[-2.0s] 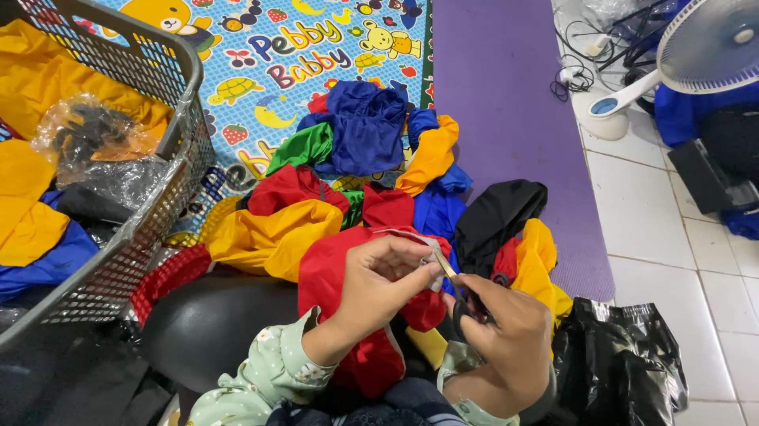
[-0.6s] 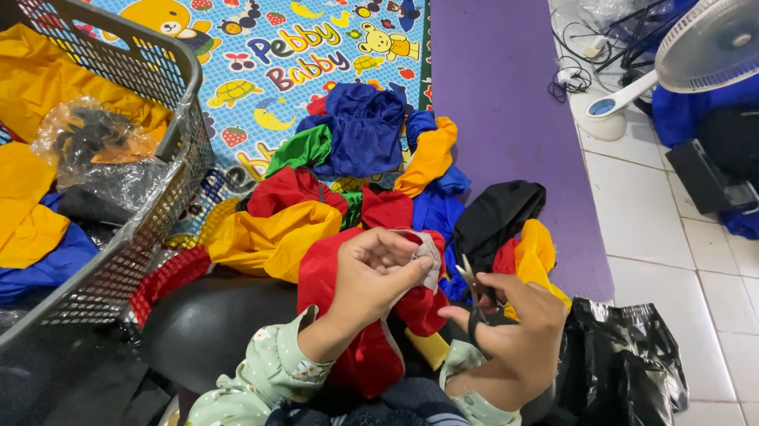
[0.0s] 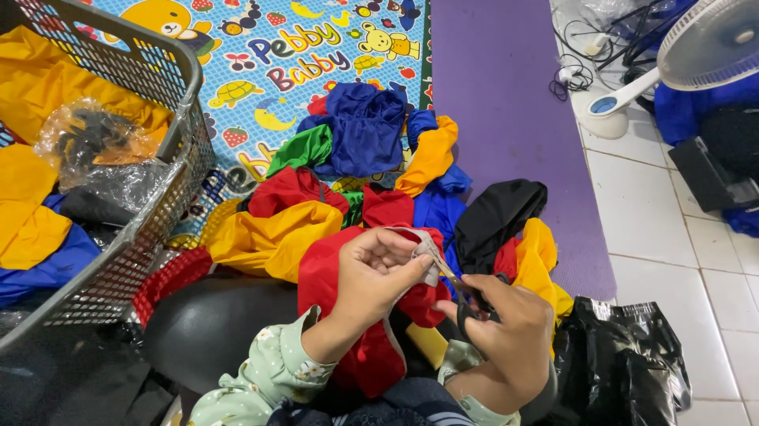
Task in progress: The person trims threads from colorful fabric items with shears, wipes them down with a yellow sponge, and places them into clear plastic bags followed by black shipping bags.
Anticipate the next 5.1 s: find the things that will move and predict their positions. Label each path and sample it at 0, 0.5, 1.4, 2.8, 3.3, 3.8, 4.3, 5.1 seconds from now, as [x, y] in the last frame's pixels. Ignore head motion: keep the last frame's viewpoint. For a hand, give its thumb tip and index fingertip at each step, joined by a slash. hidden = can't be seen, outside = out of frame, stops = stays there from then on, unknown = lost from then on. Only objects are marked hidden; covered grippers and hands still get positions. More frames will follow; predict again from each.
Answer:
black-handled scissors: [463, 290] [458, 284] [459, 284] [503, 254] [467, 256] [465, 256] [462, 262] [504, 258]
red fabric cover with gray elastic trim: [332, 284] [333, 284] [335, 282] [349, 284] [346, 286] [332, 286] [335, 296] [390, 284]
left hand: [422, 264]/[411, 253] [421, 263]/[410, 253] [429, 274]/[425, 261] [427, 264]/[433, 246] [430, 269]/[435, 261] [430, 273]/[436, 252] [433, 306]/[432, 300] [403, 263]/[400, 241]
right hand: [438, 306]/[467, 282] [438, 298]/[459, 275] [439, 295]/[458, 272] [466, 254]/[490, 238] [431, 268]/[455, 225] [433, 259]/[451, 234] [452, 293]/[448, 228] [469, 266]/[497, 222]

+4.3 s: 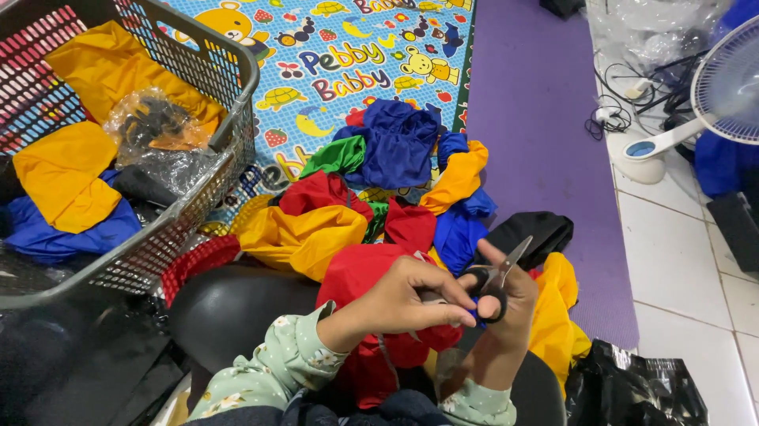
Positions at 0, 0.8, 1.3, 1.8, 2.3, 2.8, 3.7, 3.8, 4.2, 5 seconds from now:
black-handled scissors: [497, 282] [536, 285] [566, 278] [512, 286] [599, 299] [539, 302] [599, 306] [564, 299] [450, 270] [485, 275]
red fabric cover with gray elastic trim: [370, 296] [421, 293] [425, 250] [408, 242] [430, 263] [428, 273] [411, 253] [398, 264] [395, 286] [404, 290]
left hand: [466, 319]/[465, 313] [439, 274]/[438, 252] [367, 199]/[352, 197] [465, 279]/[476, 264] [344, 191]/[358, 200] [450, 252]/[411, 192] [369, 223]/[378, 235] [397, 236]/[404, 250] [398, 237]/[405, 256] [419, 242]/[425, 206]
right hand: [484, 309]/[485, 247] [500, 288]/[533, 249] [558, 265]/[587, 254] [485, 264]/[515, 259] [563, 285]/[599, 279] [500, 299]/[534, 271] [555, 287]/[593, 280] [519, 296]/[550, 271] [421, 272]/[437, 242] [451, 280]/[471, 252]

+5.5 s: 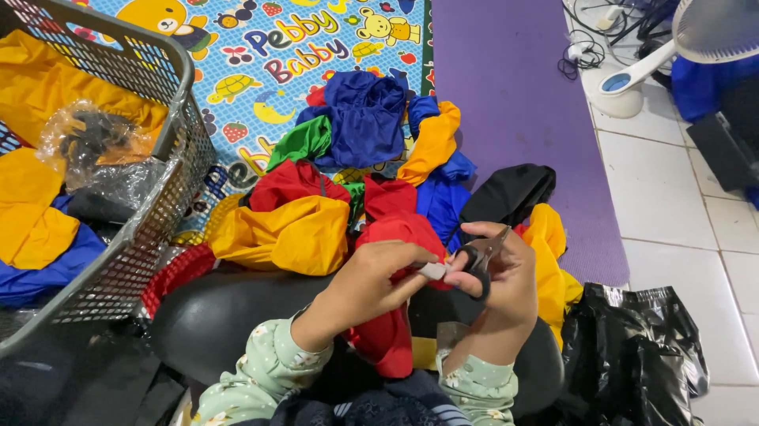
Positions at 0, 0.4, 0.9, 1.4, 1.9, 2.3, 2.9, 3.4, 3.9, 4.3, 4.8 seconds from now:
black-handled scissors: [483, 259] [478, 268] [519, 243] [458, 267] [437, 259] [429, 259] [478, 246] [429, 248] [481, 255] [569, 253] [551, 272]
red fabric cover with gray elastic trim: [391, 290] [390, 300] [391, 295] [407, 252] [401, 267] [396, 267] [390, 301] [374, 316] [382, 241] [421, 233] [427, 241]
left hand: [427, 274]/[441, 260] [418, 267]/[431, 272] [405, 249]/[417, 250] [404, 236]/[385, 207] [403, 246]/[387, 220] [399, 244]/[385, 228] [384, 269]/[394, 258] [361, 263]/[367, 248] [337, 211]/[357, 236] [291, 188]/[290, 176] [433, 259]/[412, 236]
right hand: [445, 280]/[466, 228] [442, 281]/[466, 230] [482, 234]/[516, 217] [426, 274]/[453, 247] [445, 279]/[442, 246] [443, 280]/[436, 254] [435, 256]/[462, 229] [409, 251]/[415, 225] [463, 249]/[475, 227] [520, 240]/[577, 230] [501, 251]/[552, 243]

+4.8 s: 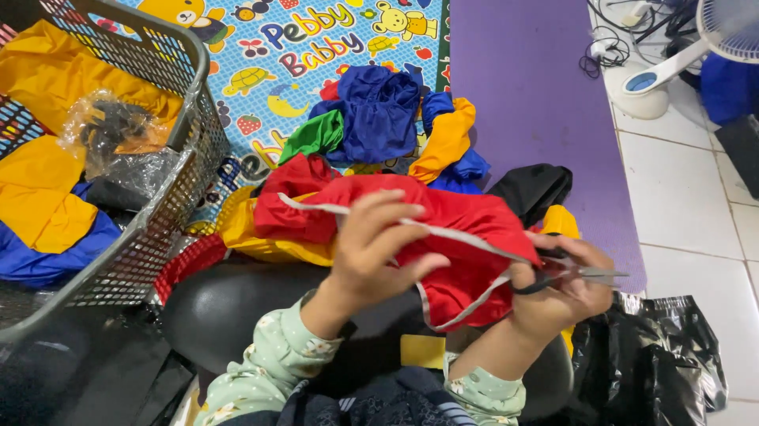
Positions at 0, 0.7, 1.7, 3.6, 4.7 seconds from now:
black-handled scissors: [567, 272] [660, 291] [518, 250] hidden hidden
red fabric cover with gray elastic trim: [439, 237] [439, 211] [411, 240] [239, 308] [328, 246]
left hand: [445, 255]/[424, 231] [309, 177]/[311, 161] [410, 231]/[413, 245] [267, 340]/[280, 331] [171, 234]/[181, 233]
right hand: [515, 248]/[568, 242] [620, 265]/[678, 266] [486, 244]/[515, 222] unknown

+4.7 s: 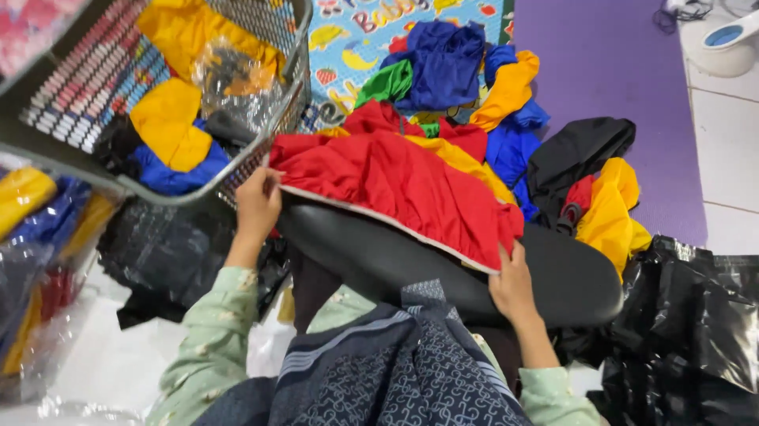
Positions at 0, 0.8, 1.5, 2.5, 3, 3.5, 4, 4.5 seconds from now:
red fabric cover with gray elastic trim: [397, 193] [468, 222] [443, 224] [426, 270] [408, 279] [419, 268] [407, 276] [390, 279]
yellow sponge: hidden [659, 311] [643, 321] [624, 403] [624, 369] hidden hidden hidden
left hand: [263, 173]/[271, 172] [302, 188]/[310, 182] [283, 183]/[283, 182] [268, 263]/[270, 267] [261, 267]/[263, 264] [440, 228]/[439, 214] [516, 271]/[496, 276] [528, 244]/[516, 238]
right hand: [498, 256]/[499, 227] [690, 302]/[695, 304] [656, 296]/[649, 293] [597, 365]/[592, 368] [627, 330]/[632, 314] [627, 311]/[636, 286] [615, 301]/[610, 283] [613, 302]/[608, 289]

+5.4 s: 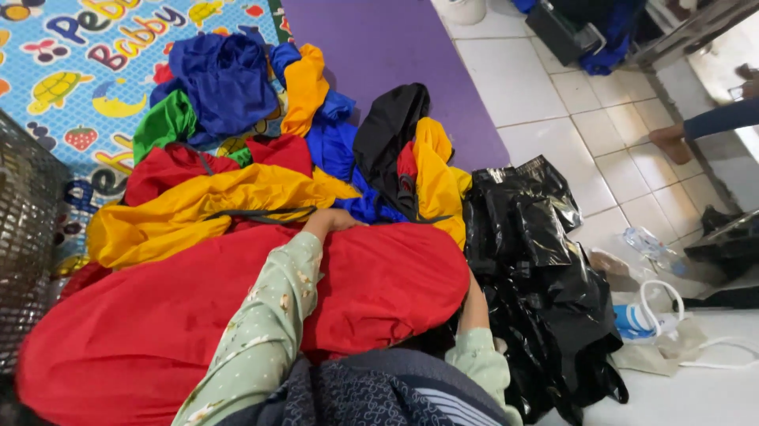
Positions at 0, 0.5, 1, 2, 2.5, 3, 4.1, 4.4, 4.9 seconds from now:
red fabric cover with gray elastic trim: [255, 308] [233, 319] stops
yellow sponge: hidden [461, 240] [456, 234] [329, 270] [278, 312] [237, 315] [367, 281] [422, 252] [452, 234]
left hand: [370, 224]/[354, 223] [327, 253]/[321, 231] [254, 296]/[233, 272] [317, 355]/[311, 326] [300, 361]/[291, 331] [297, 361]/[287, 331] stops
right hand: [468, 257]/[471, 257] [467, 241]/[479, 232] [445, 246]/[456, 228] [329, 284]/[333, 258] [283, 316]/[269, 291] [244, 317]/[228, 296] [365, 292]/[372, 275] [409, 264]/[426, 244] [436, 240]/[455, 224]

